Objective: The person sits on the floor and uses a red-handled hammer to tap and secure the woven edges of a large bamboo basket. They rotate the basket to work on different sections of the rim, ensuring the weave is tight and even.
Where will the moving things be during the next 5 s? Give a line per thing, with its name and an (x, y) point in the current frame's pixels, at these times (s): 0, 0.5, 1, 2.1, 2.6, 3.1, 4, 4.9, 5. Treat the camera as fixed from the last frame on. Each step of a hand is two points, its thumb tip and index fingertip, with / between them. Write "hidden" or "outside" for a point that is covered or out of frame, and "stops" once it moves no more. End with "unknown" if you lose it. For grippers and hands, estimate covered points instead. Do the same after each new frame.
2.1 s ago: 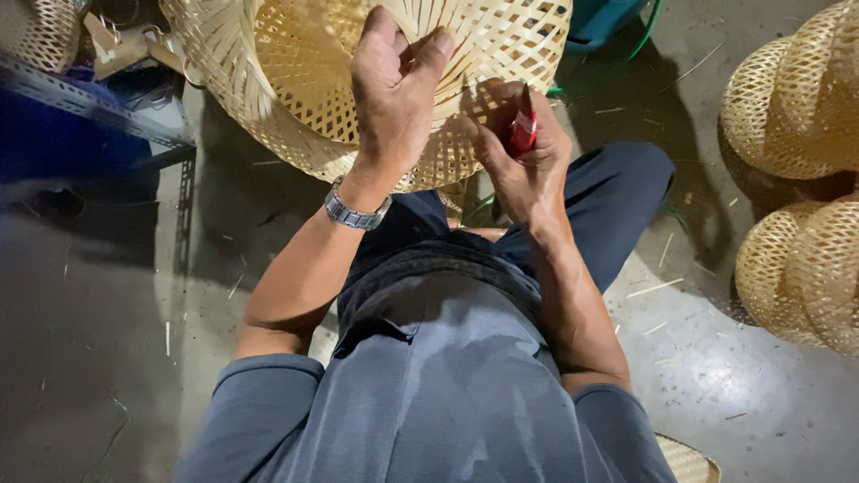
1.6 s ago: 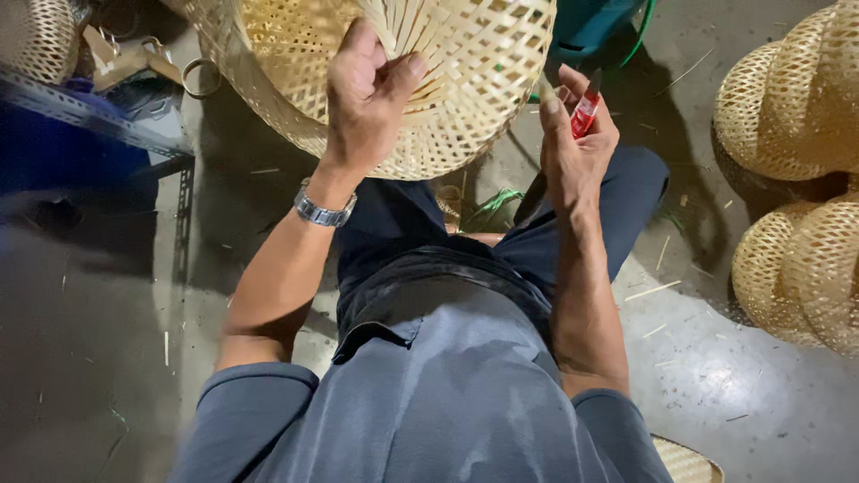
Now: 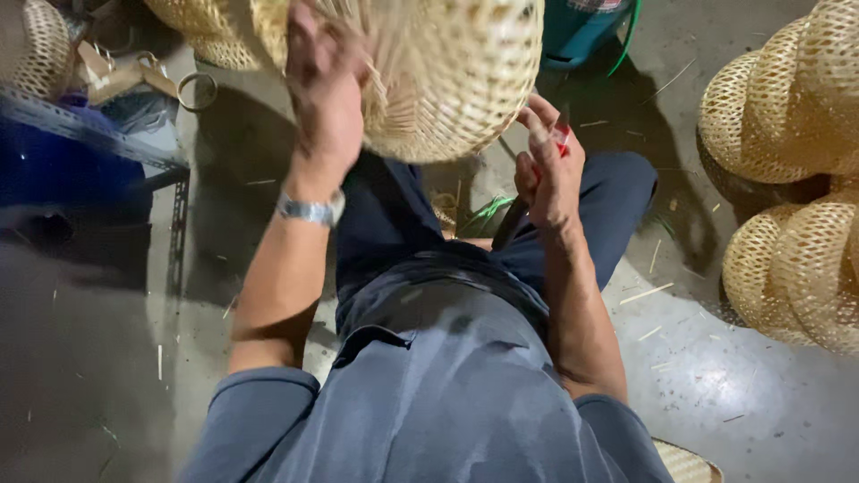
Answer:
large woven bamboo basket: (396, 47) (394, 65) (392, 79) (361, 24) (342, 27) (349, 30) (347, 18) (345, 9) (345, 11)
red-handled tool with long shaft: (557, 144) (546, 150) (519, 147) (510, 177) (517, 181) (525, 182) (530, 184) (522, 199) (522, 200)
right hand: (537, 127)/(527, 97) (506, 127)/(521, 105) (491, 134)/(502, 102) (505, 156)/(492, 156) (516, 158)/(503, 159) (524, 160)/(510, 159) (529, 160)/(515, 159) (523, 178)/(511, 182) (522, 178)/(510, 182)

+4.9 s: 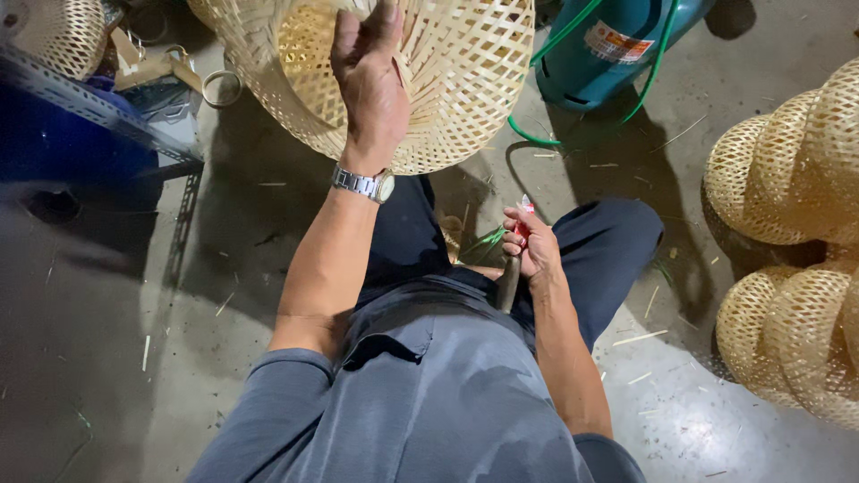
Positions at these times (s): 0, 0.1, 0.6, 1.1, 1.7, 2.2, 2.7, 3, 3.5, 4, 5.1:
large woven bamboo basket: (373, 51) (373, 52) (364, 53) (347, 66) (352, 99) (349, 103) (356, 105) (354, 107) (351, 110) (357, 109) (372, 95)
red-handled tool with long shaft: (519, 231) (519, 231) (519, 231) (534, 192) (504, 150) (518, 146) (530, 142) (499, 151) (488, 143) hidden (559, 169)
left hand: (385, 21)/(388, 8) (390, 26)/(390, 14) (415, 54)/(411, 59) (438, 117)/(434, 88) (444, 161)/(446, 145) (444, 170)/(449, 143) (455, 163)/(448, 141) (443, 170)/(443, 151) (437, 175)/(439, 157) (436, 178)/(438, 156) (445, 168)/(446, 141)
right hand: (522, 210)/(510, 213) (521, 210)/(509, 213) (521, 208)/(509, 212) (542, 162)/(521, 162) (488, 152)/(519, 88) (484, 147)/(491, 95) (513, 137)/(547, 84) (487, 153)/(511, 88) (481, 154)/(501, 89) (471, 154)/(480, 96) (564, 139)/(549, 128)

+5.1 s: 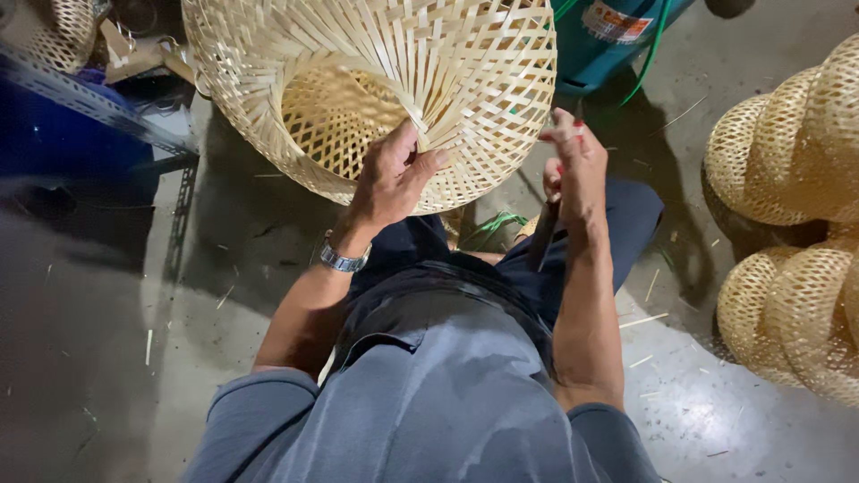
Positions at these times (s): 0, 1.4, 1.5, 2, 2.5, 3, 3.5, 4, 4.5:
large woven bamboo basket: (369, 74) (391, 63) (394, 64) (419, 75) (432, 56) (380, 43) (368, 41) (349, 43) (351, 6)
red-handled tool with long shaft: (564, 154) (547, 164) (548, 163) (548, 158) (578, 161) (511, 217) (510, 222) (510, 227) (511, 231)
left hand: (445, 153)/(447, 124) (373, 3)/outside (382, 13)/outside (437, 22)/(426, 1) outside outside outside/(340, 19) outside outside
right hand: (570, 123)/(554, 111) (514, 149)/(530, 122) (521, 143)/(538, 117) (513, 141)/(530, 121) (557, 141)/(550, 135) (513, 187)/(500, 188) (510, 196)/(499, 197) (508, 199)/(499, 202) (508, 203)/(501, 207)

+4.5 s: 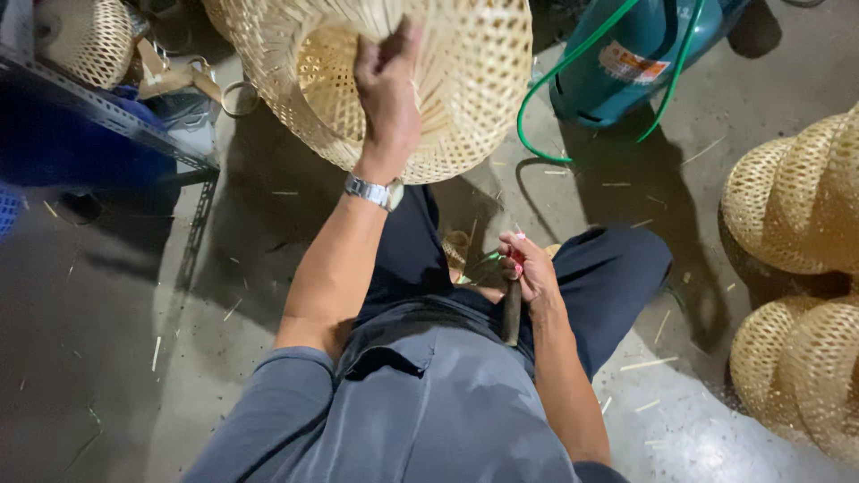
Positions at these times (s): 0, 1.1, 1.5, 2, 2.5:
large woven bamboo basket: (378, 54) (409, 32) (531, 98) (476, 122) (458, 112)
red-handled tool with long shaft: (515, 263) (518, 261) (508, 300) (569, 231) (581, 198)
left hand: (406, 31)/(415, 17) (490, 122)/(474, 90) (436, 148)/(471, 109) (240, 194)/(313, 107) (326, 177)/(319, 123)
right hand: (514, 236)/(507, 239) (521, 234)/(506, 235) (524, 207)/(489, 203) (595, 196)/(565, 190) (569, 187)/(564, 187)

